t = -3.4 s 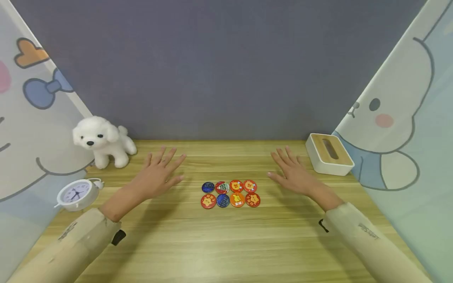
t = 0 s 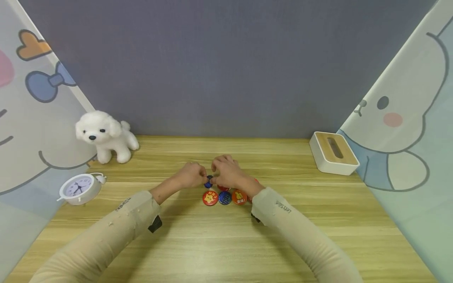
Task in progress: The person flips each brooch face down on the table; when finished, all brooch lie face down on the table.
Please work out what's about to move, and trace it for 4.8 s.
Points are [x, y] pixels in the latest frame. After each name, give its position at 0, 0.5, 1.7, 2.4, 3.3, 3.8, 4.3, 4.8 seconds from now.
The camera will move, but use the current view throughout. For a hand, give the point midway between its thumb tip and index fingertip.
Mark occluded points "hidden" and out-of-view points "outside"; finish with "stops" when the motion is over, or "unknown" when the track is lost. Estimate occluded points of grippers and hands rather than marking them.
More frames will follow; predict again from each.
left hand: [204, 184] [202, 183] [203, 180] [207, 176] [204, 180] stops

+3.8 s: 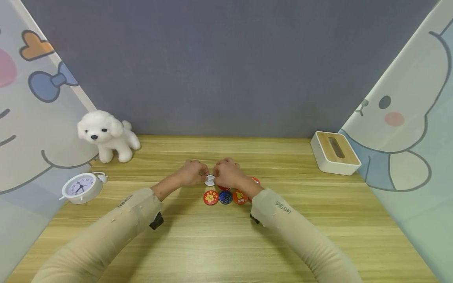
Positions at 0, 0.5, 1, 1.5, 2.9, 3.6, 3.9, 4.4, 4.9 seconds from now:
left hand: [206, 181] [203, 182] [205, 181] [206, 180] [205, 181] [208, 176] [214, 173] [219, 183] [219, 183]
right hand: [214, 183] [213, 182] [216, 183] [216, 183] [215, 182] [221, 173] [228, 172] [228, 181] [226, 185]

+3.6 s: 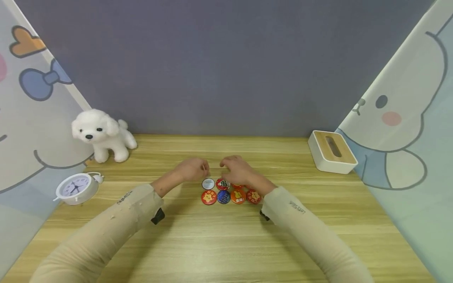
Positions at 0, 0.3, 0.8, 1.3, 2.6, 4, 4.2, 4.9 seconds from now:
left hand: [206, 175] [212, 172] [217, 183] [217, 183] [218, 186] [218, 187] [218, 185] [216, 181]
right hand: [219, 172] [226, 171] [226, 181] [224, 185] [225, 186] [225, 188] [225, 186] [218, 186]

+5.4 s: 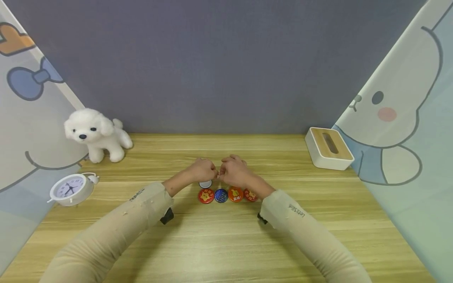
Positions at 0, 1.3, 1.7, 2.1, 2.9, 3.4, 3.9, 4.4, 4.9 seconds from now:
left hand: [214, 177] [215, 177] [215, 178] [214, 179] [214, 180] [213, 179] [214, 176] [216, 172] [224, 175]
right hand: [219, 181] [225, 178] [225, 178] [224, 178] [224, 180] [224, 179] [223, 172] [229, 166] [237, 174]

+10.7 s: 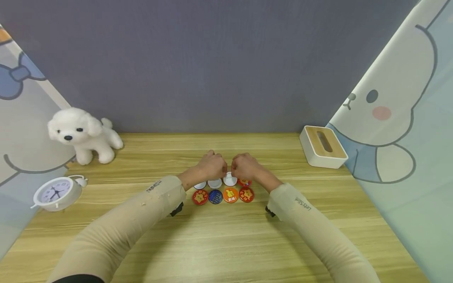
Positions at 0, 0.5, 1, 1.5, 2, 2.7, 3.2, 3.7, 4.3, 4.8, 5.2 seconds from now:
left hand: [225, 177] [225, 178] [225, 178] [223, 179] [224, 175] [236, 176] [240, 180] stops
right hand: [233, 177] [234, 178] [234, 178] [233, 177] [237, 174] [247, 179] [244, 181] [245, 182] [247, 182] [247, 180] [245, 184]

